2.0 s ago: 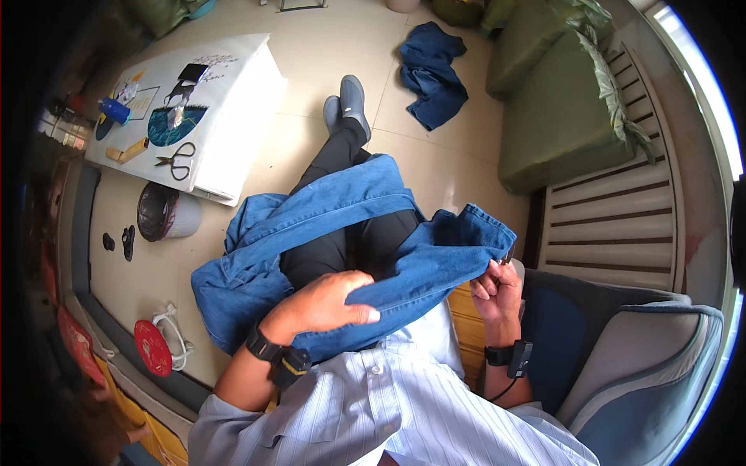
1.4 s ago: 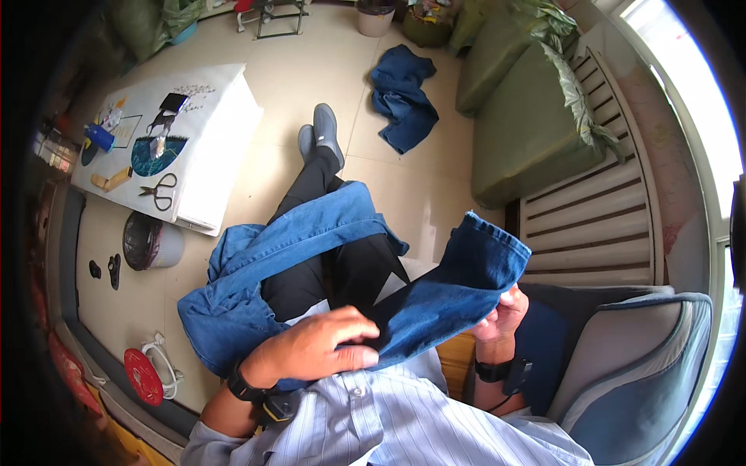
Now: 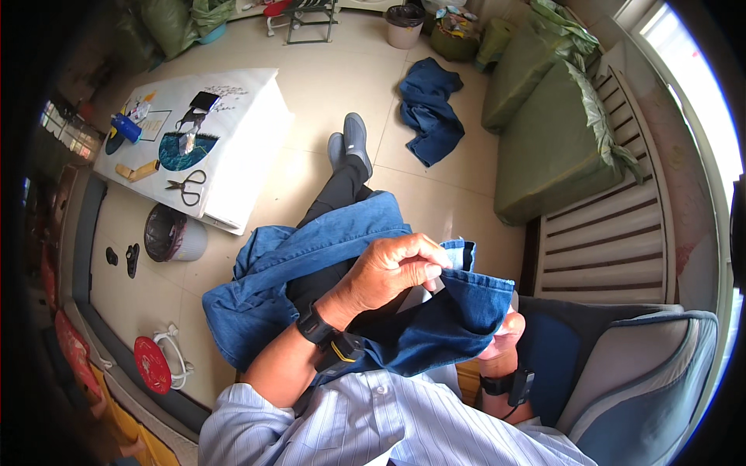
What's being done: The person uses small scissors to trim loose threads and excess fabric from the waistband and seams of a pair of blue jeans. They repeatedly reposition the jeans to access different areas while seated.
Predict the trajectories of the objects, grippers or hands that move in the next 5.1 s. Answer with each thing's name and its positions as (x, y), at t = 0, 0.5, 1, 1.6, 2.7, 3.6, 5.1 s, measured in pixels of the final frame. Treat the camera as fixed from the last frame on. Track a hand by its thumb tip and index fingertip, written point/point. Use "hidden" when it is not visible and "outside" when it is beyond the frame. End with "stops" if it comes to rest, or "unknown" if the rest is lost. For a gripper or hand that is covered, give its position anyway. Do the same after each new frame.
blue jeans: (332, 242) (332, 243) (326, 244) (327, 244) (312, 253) (317, 250) (319, 250)
small thread snips: hidden hidden (502, 297) (505, 299) (398, 315) (394, 308) (400, 301)
left hand: (436, 273)/(442, 266) (428, 268)/(433, 261) (407, 249)/(407, 250) (413, 273)/(421, 261) (373, 302)/(371, 296) (374, 304)/(374, 297) (366, 295)/(370, 291)
right hand: (494, 321)/(483, 309) (491, 319)/(480, 305) (489, 320)/(470, 290) (491, 321)/(478, 299) (402, 330)/(397, 317) (396, 323)/(397, 310) (403, 315)/(405, 300)

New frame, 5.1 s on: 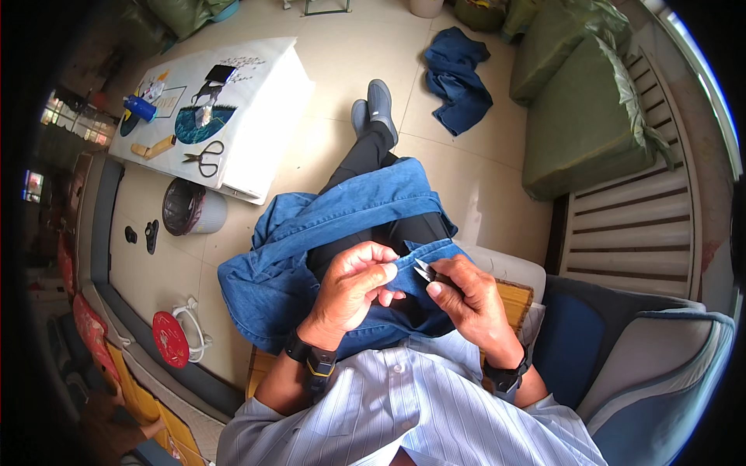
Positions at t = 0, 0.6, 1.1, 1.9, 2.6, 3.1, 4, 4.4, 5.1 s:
blue jeans: (340, 217) (340, 217) (339, 218) (338, 218) (389, 239) (375, 219) (408, 288) (384, 215) (363, 240)
small thread snips: (427, 273) (420, 270) (428, 271) (420, 273) (462, 235) (524, 213) (545, 240) (475, 263) (470, 210)
left hand: (390, 266)/(395, 261) (394, 269)/(400, 263) (394, 267)/(401, 259) (400, 277)/(407, 262) (380, 233)/(381, 228) (379, 290)/(384, 258) (342, 334)/(342, 324) (414, 302)/(416, 247) (367, 263)/(371, 242)
right hand: (429, 288)/(432, 272) (424, 287)/(425, 269) (430, 283)/(431, 271) (425, 287)/(427, 274) (454, 244)/(456, 243) (511, 223)/(512, 214) (523, 257)/(533, 240) (453, 269)/(460, 252) (458, 218)/(460, 216)

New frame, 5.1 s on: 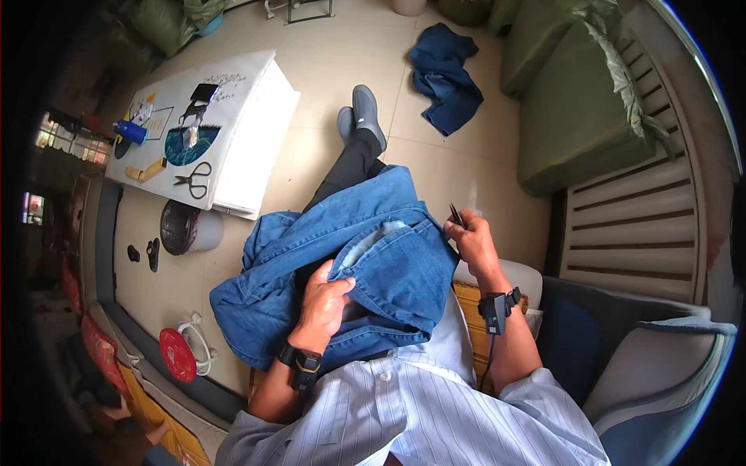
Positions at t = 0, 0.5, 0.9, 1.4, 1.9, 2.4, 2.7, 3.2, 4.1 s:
blue jeans: (347, 256) (350, 265) (346, 269) (333, 253) (302, 265) (299, 262) (297, 263) (312, 321) (315, 303)
small thread snips: (457, 218) (476, 224) (470, 240) (422, 272) (396, 244) (397, 226) (365, 257) (348, 272) (563, 168)
left hand: (352, 281)/(355, 258) (316, 275)/(316, 255) (315, 277)/(306, 250) (353, 299)/(357, 294) (330, 317)/(339, 311) (320, 324)/(324, 323) (311, 330)/(321, 329) (307, 305)/(312, 299) (219, 320)/(225, 318)
right hand: (445, 226)/(447, 225) (454, 246)/(460, 229) (443, 264)/(450, 242) (402, 293)/(401, 279) (378, 269)/(367, 248) (380, 255)/(369, 234) (365, 287)/(334, 268) (345, 303)/(326, 286) (545, 181)/(550, 179)

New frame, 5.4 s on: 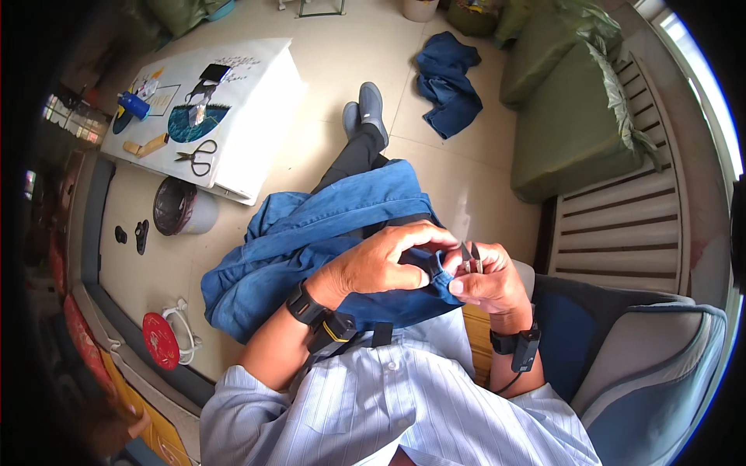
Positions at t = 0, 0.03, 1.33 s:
small thread snips: (471, 259) (472, 260) (489, 287)
left hand: (425, 277)/(450, 241) (426, 278)/(450, 246) (386, 316)/(389, 313)
right hand: (453, 286)/(449, 270) (453, 290)/(448, 273) (469, 309)/(469, 297)

